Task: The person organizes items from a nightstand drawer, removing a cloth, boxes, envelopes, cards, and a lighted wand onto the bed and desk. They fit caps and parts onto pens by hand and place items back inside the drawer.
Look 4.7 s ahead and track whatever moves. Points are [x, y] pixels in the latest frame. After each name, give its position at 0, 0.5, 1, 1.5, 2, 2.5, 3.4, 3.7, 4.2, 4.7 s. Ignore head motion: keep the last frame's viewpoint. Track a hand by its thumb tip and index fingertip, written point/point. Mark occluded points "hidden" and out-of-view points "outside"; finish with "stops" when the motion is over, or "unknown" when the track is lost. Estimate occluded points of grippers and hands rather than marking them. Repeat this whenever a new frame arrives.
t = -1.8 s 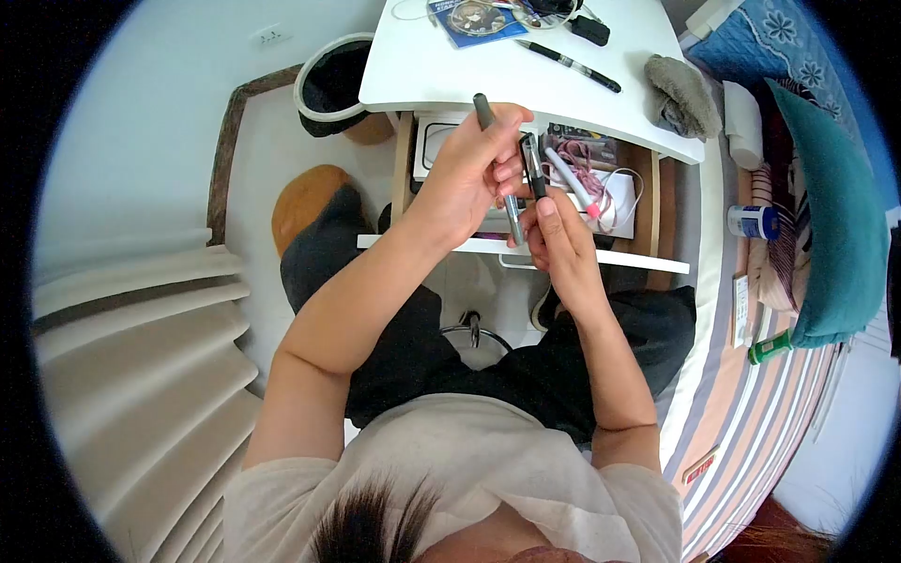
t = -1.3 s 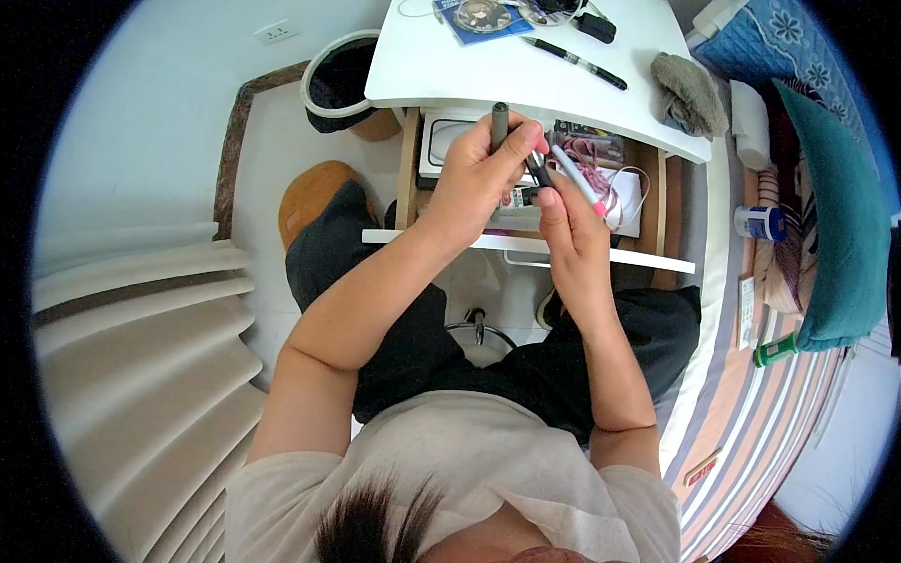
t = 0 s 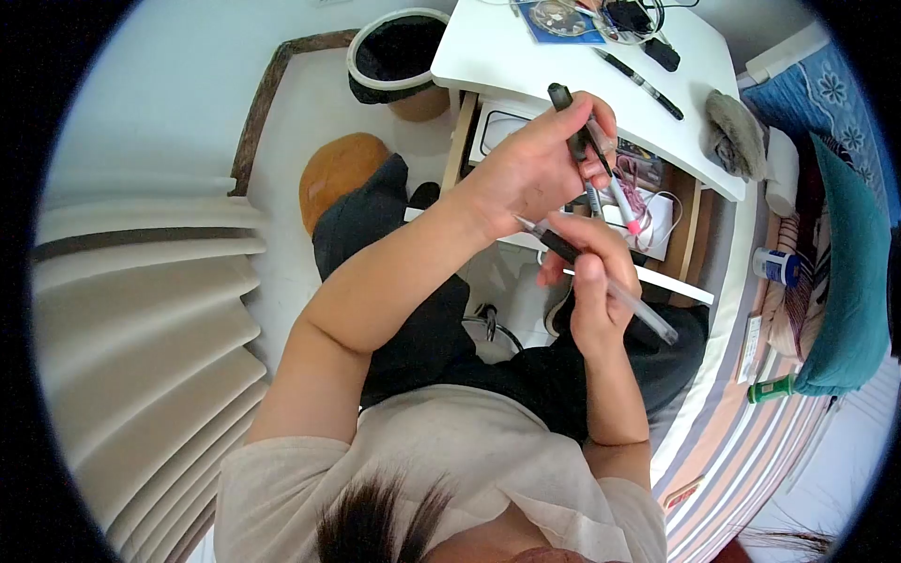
gray and silver pen: [579, 149] [577, 151] [573, 152] [579, 161] [600, 194] [593, 187] [573, 157] [668, 163] [597, 143] [622, 167]
clear gel pen with black cap and grip: [594, 276] [581, 276] [590, 282] [651, 277] [652, 260] [652, 240] [598, 129] [558, 109] [581, 140] [613, 167]
left hand: [577, 96]/[602, 133] [576, 98]/[601, 133] [571, 92]/[596, 127] [588, 108]/[599, 140] [623, 173]/[625, 194] [621, 176]/[625, 188] [554, 87]/[575, 110] [521, 70]/[549, 83] [580, 110]/[601, 113] [589, 118]/[601, 118]
right hand: [585, 255]/[555, 219] [555, 252]/[551, 231] [560, 254]/[557, 241] [652, 269]/[654, 234] [643, 250]/[659, 231] [688, 258]/[664, 244] [596, 214]/[596, 191] [683, 202]/[676, 188] [597, 168]/[581, 169] [630, 193]/[615, 189]

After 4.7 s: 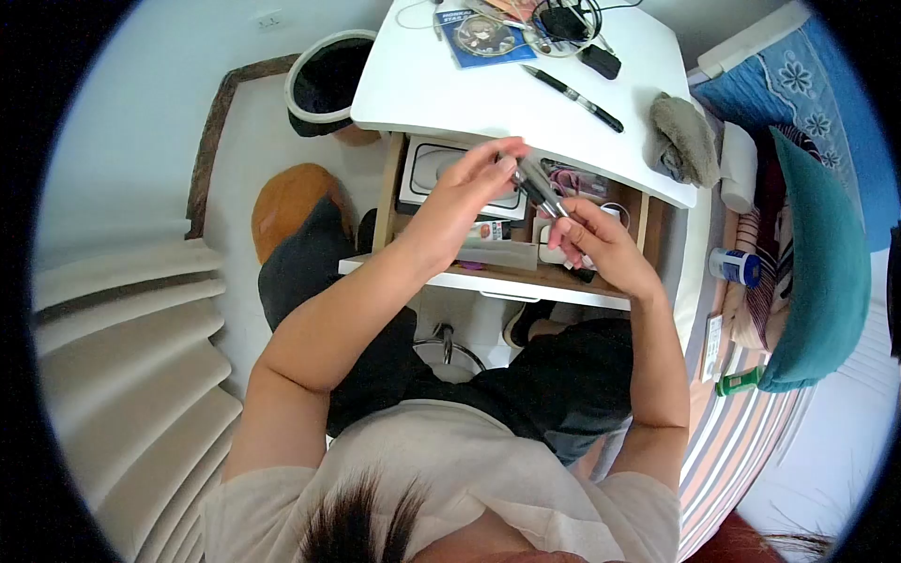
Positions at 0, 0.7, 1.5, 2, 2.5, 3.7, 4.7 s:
gray and silver pen: [552, 197] [587, 190] hidden hidden hidden hidden hidden
clear gel pen with black cap and grip: [541, 201] [576, 191] hidden hidden hidden hidden [584, 211]
black retractable pen: [574, 96] [580, 100] [560, 179] [558, 223] [572, 216] [541, 242] [588, 184]
left hand: [508, 156]/[526, 148] [579, 100]/[592, 88] [570, 209]/[586, 183] [563, 241]/[578, 227] [575, 240]/[588, 226] [532, 247]/[532, 238] [581, 224]/[606, 207]
right hand: [561, 225]/[547, 220] [602, 213]/[600, 200] [597, 208]/[598, 190] [592, 210]/[607, 178] [615, 202]/[629, 173] [609, 213]/[606, 195] [635, 244]/[626, 235]

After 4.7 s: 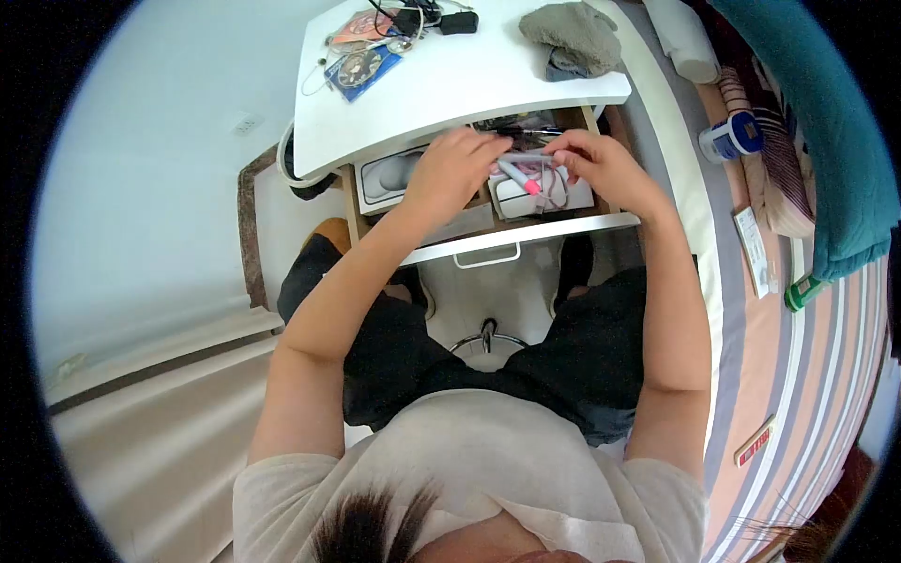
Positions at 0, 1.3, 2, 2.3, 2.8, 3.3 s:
clear gel pen with black cap and grip: [524, 156] [415, 71] stops
white remote with red buttons: [753, 443] [760, 440] [755, 254] [749, 243] [722, 214] [493, 147]
left hand: [491, 167]/[506, 139] [473, 158]/[486, 121] [403, 229]/[410, 184] [385, 208]/[389, 176] [414, 218]/[423, 192] [404, 208]/[415, 184]
right hand: [557, 159]/[548, 155] [744, 443]/[757, 453] [752, 273]/[777, 246] [749, 266]/[769, 230] [724, 249]/[749, 202] [529, 170]/[516, 125]

